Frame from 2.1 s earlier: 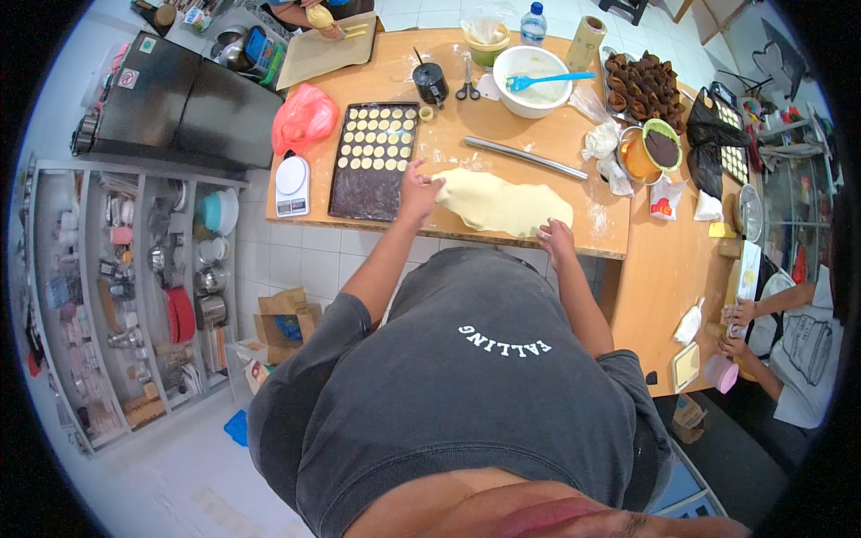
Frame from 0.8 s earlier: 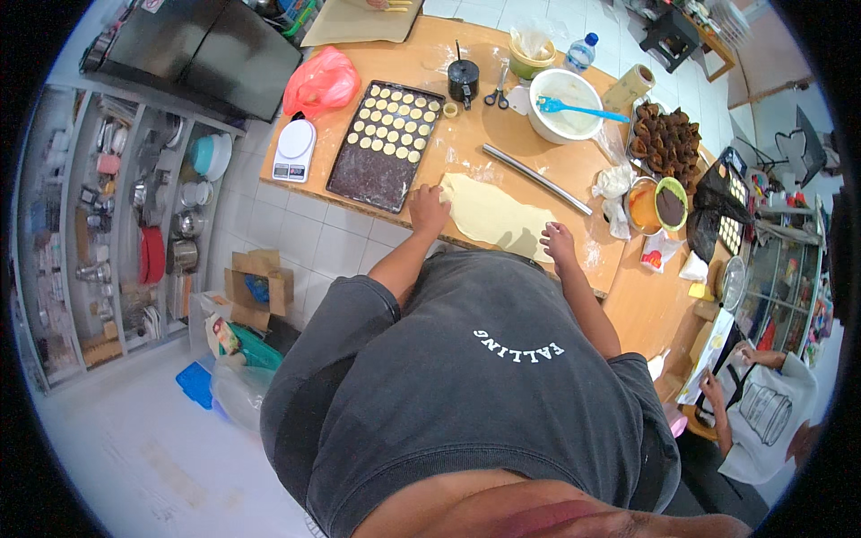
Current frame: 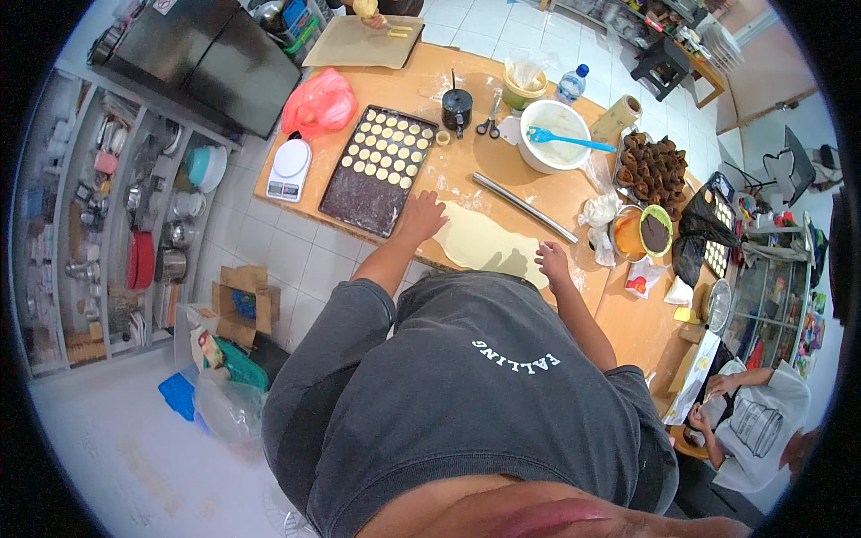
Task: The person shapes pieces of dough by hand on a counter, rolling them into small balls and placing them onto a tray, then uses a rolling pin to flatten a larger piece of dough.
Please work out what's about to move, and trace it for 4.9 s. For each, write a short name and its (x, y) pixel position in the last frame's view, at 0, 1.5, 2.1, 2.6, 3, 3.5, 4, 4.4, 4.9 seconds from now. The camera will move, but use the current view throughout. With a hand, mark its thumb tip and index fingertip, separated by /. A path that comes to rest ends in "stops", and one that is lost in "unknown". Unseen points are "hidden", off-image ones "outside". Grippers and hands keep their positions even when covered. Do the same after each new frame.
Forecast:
pale yellow dough: (490, 243) (486, 243) (494, 247) (523, 258) (514, 254) (518, 257) (524, 258) (513, 252) (513, 253)
left hand: (445, 218)/(439, 209) (421, 207)/(419, 201) (440, 212)/(439, 206) (506, 249)/(504, 243) (541, 276)/(536, 272) (475, 239)/(474, 241) (511, 242)/(506, 242) (545, 269)/(539, 267) (532, 280)/(524, 271)
right hand: (541, 242)/(539, 243) (509, 258)/(508, 260) (538, 265)/(536, 266) (555, 269)/(552, 270) (556, 274)/(552, 274) (565, 279)/(561, 278) (561, 268)/(557, 268) (567, 280)/(563, 279) (567, 281)/(563, 279)

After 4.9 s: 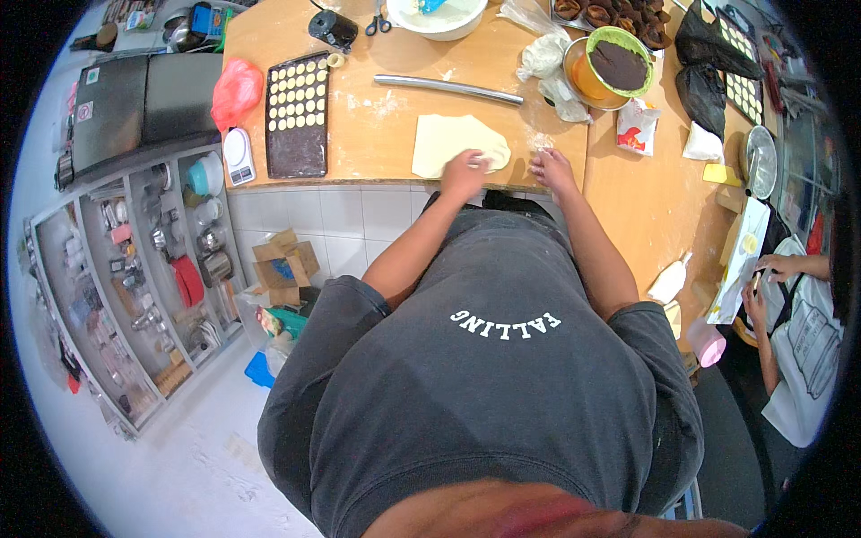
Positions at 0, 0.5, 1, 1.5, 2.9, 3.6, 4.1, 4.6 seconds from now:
pale yellow dough: (453, 141) (462, 140) (462, 143) (456, 146) (469, 143) stops
left hand: (486, 164)/(477, 156) (433, 160)/(413, 149) (430, 158)/(421, 152) (429, 156)/(420, 136) (435, 158)/(432, 136) (430, 161)/(428, 143) (439, 139)/(430, 123) (444, 138)/(426, 114)
right hand: (539, 152)/(536, 151) (504, 120)/(503, 122) (485, 111)/(486, 114) (476, 124)/(479, 125) (450, 162)/(465, 169) (443, 167)/(473, 174) stops

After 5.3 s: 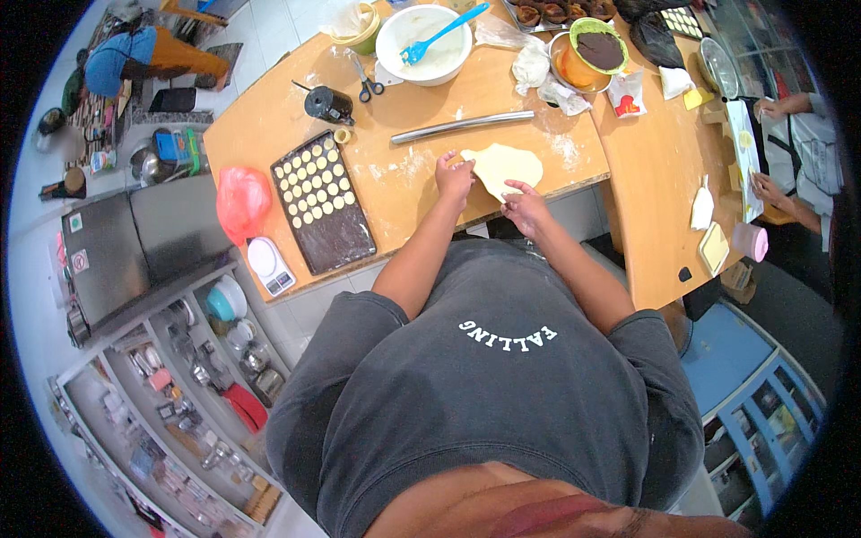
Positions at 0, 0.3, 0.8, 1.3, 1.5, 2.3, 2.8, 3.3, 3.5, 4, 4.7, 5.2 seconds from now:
pale yellow dough: (506, 168) (506, 166) (479, 183) (411, 183) (391, 187) (420, 214) (421, 201) (417, 198) (417, 197) (426, 185) (428, 190) (417, 192)
left hand: (474, 163)/(456, 155) (476, 158)/(457, 151) (446, 179)/(426, 173) (384, 193)/(366, 186) (366, 206)/(353, 198) (401, 235)/(395, 227) (399, 220)/(385, 209) (406, 224)/(405, 212) (404, 221)/(405, 209) (400, 192)/(399, 180) (408, 202)/(409, 195) (406, 205)/(408, 202)
right hand: (504, 196)/(507, 183) (515, 193)/(513, 179) (509, 184)/(502, 170) (442, 174)/(437, 161) (434, 186)/(428, 168) (450, 228)/(449, 217) (453, 199)/(453, 188) (445, 213)/(438, 203) (443, 206)/(437, 196) (449, 175)/(446, 166) (449, 192)/(441, 183) (437, 204)/(430, 189)

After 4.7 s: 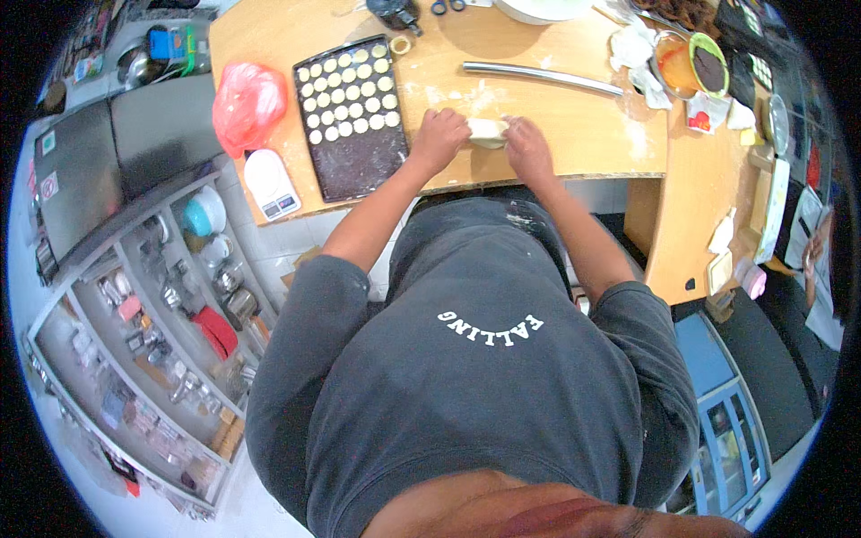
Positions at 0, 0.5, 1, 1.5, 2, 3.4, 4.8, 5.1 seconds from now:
pale yellow dough: (487, 132) (475, 131) (477, 129) (478, 131) (479, 144) (489, 157) (622, 149) (607, 142)
left hand: (461, 139)/(465, 132) (459, 142)/(462, 140) (459, 136)/(468, 127) (465, 148)/(471, 119) (466, 159)/(462, 141) (424, 131)/(491, 138) (637, 168)/(615, 135) (612, 157)/(598, 137)
right hand: (510, 140)/(504, 128) (494, 150)/(491, 131) (496, 148)/(490, 124) (489, 148)/(492, 118) (497, 148)/(493, 132) (507, 154)/(480, 142) (631, 138)/(629, 125) (618, 133)/(621, 121)

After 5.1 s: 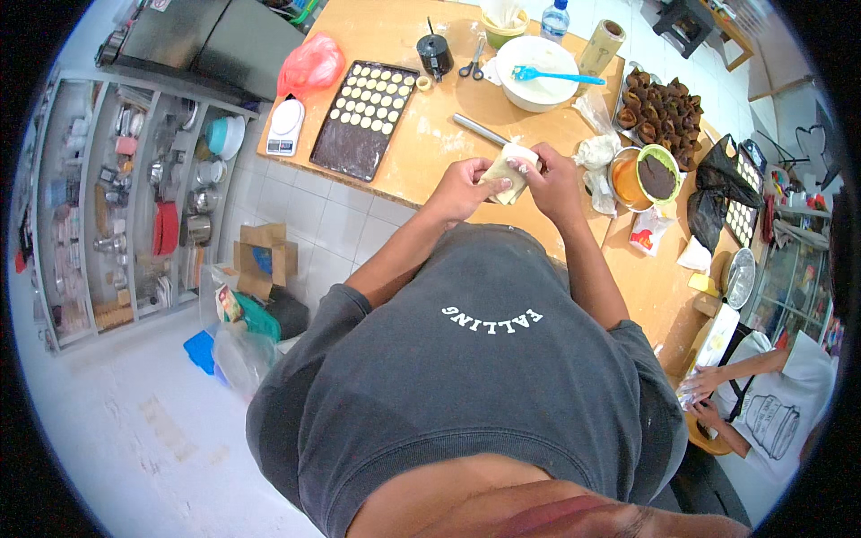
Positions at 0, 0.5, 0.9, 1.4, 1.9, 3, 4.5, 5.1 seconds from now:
pale yellow dough: (509, 172) (476, 149) (417, 116) (366, 105) (367, 115) (382, 136) (508, 175) (500, 154)
left hand: (508, 184)/(507, 172) (469, 160)/(472, 152) (418, 122)/(427, 117) (351, 96)/(374, 89) (357, 100)/(377, 88) (370, 128)/(374, 115) (429, 137)/(440, 137) (483, 160)/(484, 154)
right hand: (516, 162)/(526, 160) (480, 151)/(493, 145) (425, 128)/(425, 105) (372, 126)/(365, 108) (366, 132)/(372, 100) (378, 146)/(392, 130) (515, 142)/(507, 156) (506, 146)/(511, 138)

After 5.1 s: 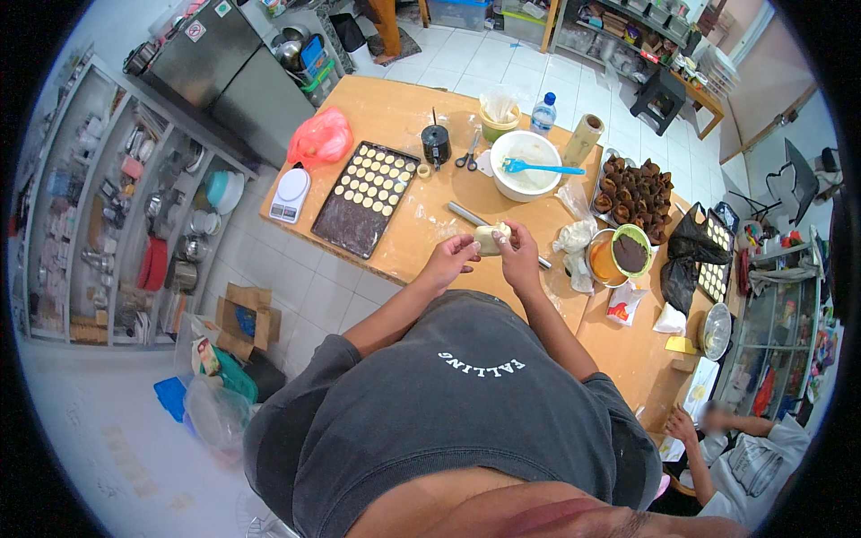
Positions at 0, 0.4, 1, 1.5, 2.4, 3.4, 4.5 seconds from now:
pale yellow dough: (491, 239) (489, 255) (437, 232) (396, 205) (429, 178) (472, 216) (525, 249)
left hand: (476, 244)/(476, 239) (482, 262)/(479, 259) (426, 234)/(427, 229) (386, 207)/(398, 206) (331, 184)/(342, 182) (363, 201)/(375, 200) (452, 229)/(459, 229)
right hand: (497, 233)/(502, 225) (504, 230)/(495, 240) (451, 205)/(446, 218) (399, 186)/(406, 184) (440, 169)/(441, 156) (494, 196)/(483, 199) (517, 237)/(520, 233)

